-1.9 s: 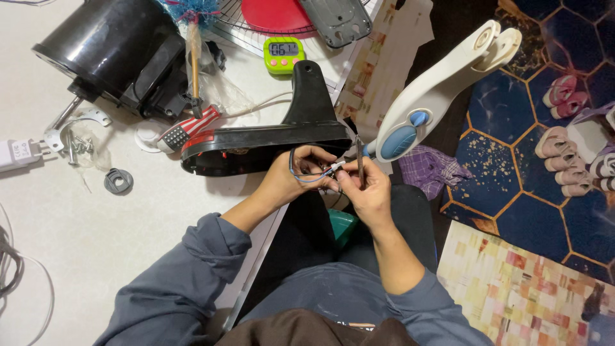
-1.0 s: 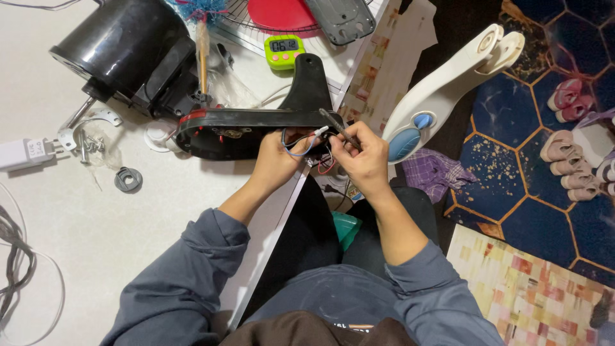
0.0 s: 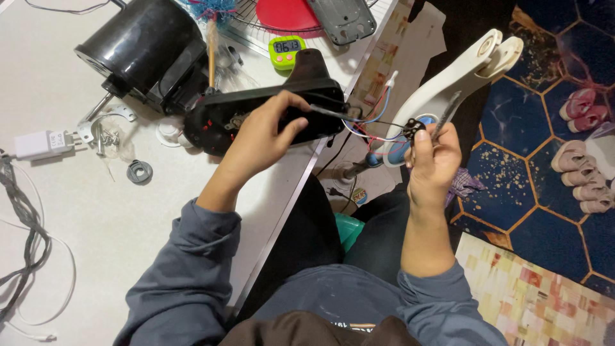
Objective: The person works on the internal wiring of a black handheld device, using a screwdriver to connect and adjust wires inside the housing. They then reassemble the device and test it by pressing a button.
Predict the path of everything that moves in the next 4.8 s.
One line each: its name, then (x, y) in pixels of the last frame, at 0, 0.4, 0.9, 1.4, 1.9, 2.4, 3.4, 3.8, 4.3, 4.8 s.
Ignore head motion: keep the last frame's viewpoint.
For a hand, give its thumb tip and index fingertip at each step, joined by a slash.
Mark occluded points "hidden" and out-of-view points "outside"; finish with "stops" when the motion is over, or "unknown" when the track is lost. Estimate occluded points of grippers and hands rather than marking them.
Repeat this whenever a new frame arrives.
black plastic fan base housing: (264, 113) (269, 104) (276, 107) (279, 107) stops
small black switch with colored wires: (413, 129) (419, 148) (356, 165) (365, 160) (361, 163) (348, 169) (350, 163) (345, 164) (345, 159) (352, 162)
slim metal hand tool: (445, 117) (456, 149) (374, 169) (382, 159) (380, 164) (360, 173) (367, 171) (370, 164) (372, 178) (380, 153)
green digital timer: (287, 52) (292, 53) (289, 57) (272, 54) (278, 53) stops
left hand: (304, 123)/(301, 106) (314, 107)/(309, 72) (315, 111)/(315, 76) (313, 124)/(317, 92) (344, 178)/(344, 159) (345, 175)/(347, 156) (343, 172)/(342, 166) (341, 169)/(335, 168) (339, 165)/(339, 161) (343, 168)/(334, 164)
right hand: (422, 133)/(424, 136) (425, 153)/(427, 151) (360, 172)/(364, 169) (366, 168)/(370, 165) (362, 172)/(364, 172) (353, 182)/(357, 169) (358, 172)/(358, 168) (354, 170)/(358, 167) (359, 175)/(361, 166) (354, 175)/(357, 155)

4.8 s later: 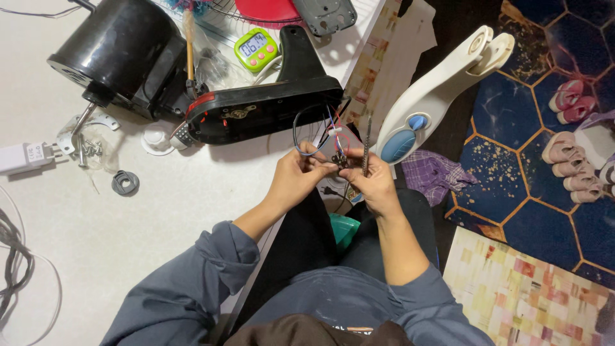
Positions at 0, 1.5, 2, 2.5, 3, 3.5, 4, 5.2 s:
small black switch with colored wires: (339, 160) (338, 164) (338, 169) (334, 158) (335, 156) (358, 135) (342, 149) (333, 162)
slim metal hand tool: (367, 149) (348, 156) (352, 145) (363, 137) (381, 140) (381, 124) (361, 133) (365, 150)
left hand: (330, 166)/(322, 163) (320, 175)/(329, 170) (320, 174)/(326, 172) (318, 165)/(325, 152) (317, 161)/(324, 154) (329, 170)/(337, 162) (332, 167)/(334, 139) (321, 165)/(329, 151)
right hand: (342, 172)/(344, 152) (342, 166)/(337, 170) (343, 167)/(339, 168) (344, 161)/(342, 152) (351, 157)/(361, 141) (364, 143)/(362, 144) (354, 155)/(352, 165) (351, 164)/(345, 161)

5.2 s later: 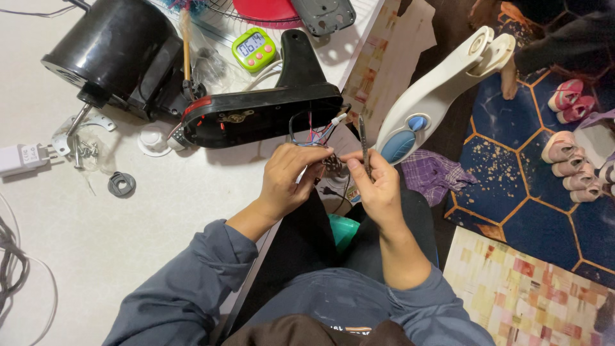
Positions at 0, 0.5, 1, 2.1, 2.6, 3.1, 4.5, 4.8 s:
slim metal hand tool: (365, 149) (341, 152) (355, 140) (372, 179) (366, 161) (370, 160) (351, 165) (354, 164)
left hand: (320, 164)/(328, 150) (320, 165)/(325, 151) (336, 176)/(339, 154) (332, 166)/(340, 143) (332, 168)/(340, 145) (334, 174)/(340, 151) (329, 166)/(331, 152) (330, 163)/(336, 157)
right hand: (351, 163)/(345, 159) (338, 168)/(337, 163) (350, 164)/(345, 163) (356, 179)/(360, 173) (350, 164)/(361, 163) (348, 169)/(367, 163) (343, 170)/(339, 161) (345, 169)/(340, 162)

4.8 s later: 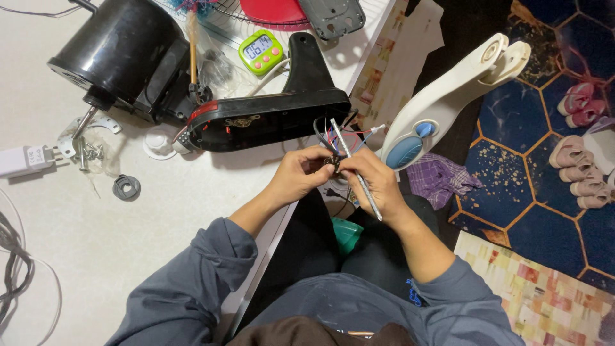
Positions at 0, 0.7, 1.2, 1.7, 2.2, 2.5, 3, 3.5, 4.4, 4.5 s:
slim metal hand tool: (357, 169) (386, 179) (365, 196) (366, 162) (342, 163) (343, 161) (341, 167) (346, 171) (349, 170) (362, 171)
left hand: (332, 168)/(339, 162) (324, 153)/(318, 145) (324, 157)/(327, 148) (327, 163)/(327, 154) (328, 165)/(333, 159) (328, 165)/(332, 156) (333, 171)/(337, 152) (337, 172)/(339, 151) (336, 167)/(335, 146) (332, 164)/(333, 144)
right hand: (348, 174)/(343, 167) (371, 178)/(367, 166) (366, 219)/(355, 199) (377, 180)/(371, 161) (357, 178)/(344, 154) (361, 177)/(344, 153) (355, 183)/(352, 170) (350, 177)/(353, 171) (352, 180)/(356, 159) (366, 184)/(370, 163)

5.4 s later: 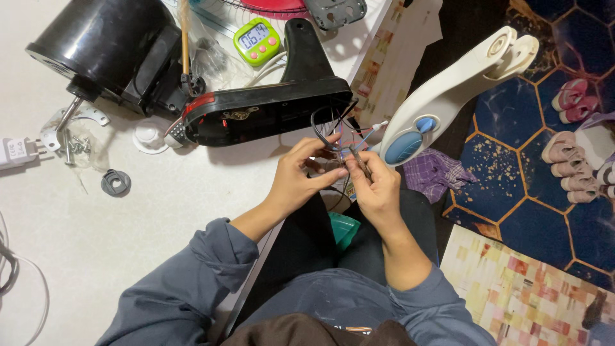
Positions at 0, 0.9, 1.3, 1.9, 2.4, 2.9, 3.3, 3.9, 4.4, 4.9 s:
small black switch with colored wires: (344, 160) (336, 157) (335, 160) (333, 158) (333, 164) (324, 149) stops
slim metal hand tool: (361, 163) (348, 154) (349, 156) (349, 157) (352, 156) (363, 149) (347, 161) (366, 150) (362, 153) (357, 160)
left hand: (339, 174)/(335, 139) (331, 166)/(329, 150) (332, 170)/(331, 156) (329, 166)/(328, 154) (330, 173)/(334, 159) (319, 151)/(326, 138) (317, 149)/(325, 133) (320, 159)/(320, 133) stops
right hand: (350, 162)/(349, 161) (343, 161)/(344, 162) (343, 163)/(347, 167) (338, 165)/(346, 166) (341, 166)/(344, 170) (353, 155)/(351, 144) (335, 166)/(341, 152) (348, 154)/(351, 147) (341, 153)/(346, 137) (346, 153)/(347, 147)

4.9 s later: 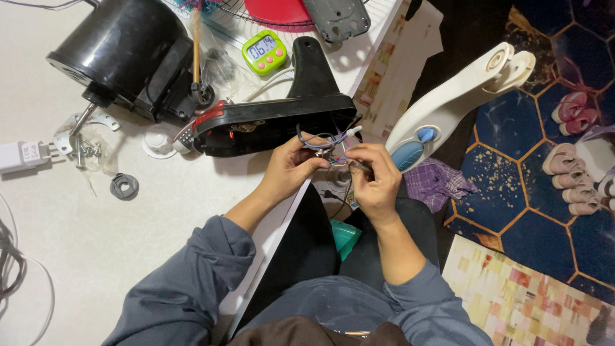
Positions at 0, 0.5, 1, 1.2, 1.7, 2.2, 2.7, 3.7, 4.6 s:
slim metal hand tool: (360, 166) (353, 156) (358, 150) (355, 154) (358, 158) (351, 163) (352, 161) (403, 153) (375, 135)
left hand: (325, 162)/(324, 144) (321, 152)/(328, 140) (324, 162)/(327, 144) (325, 159)/(330, 143) (321, 157)/(330, 146) (324, 160)/(328, 150) (327, 163)/(333, 152) (314, 147)/(324, 133) (309, 141)/(317, 141)
right hand: (350, 160)/(352, 153) (338, 155)/(337, 148) (344, 154)/(344, 151) (338, 156)/(340, 153) (339, 159)/(346, 151) (337, 163)/(339, 155) (342, 164)/(345, 157) (386, 154)/(380, 143) (357, 141)/(361, 135)

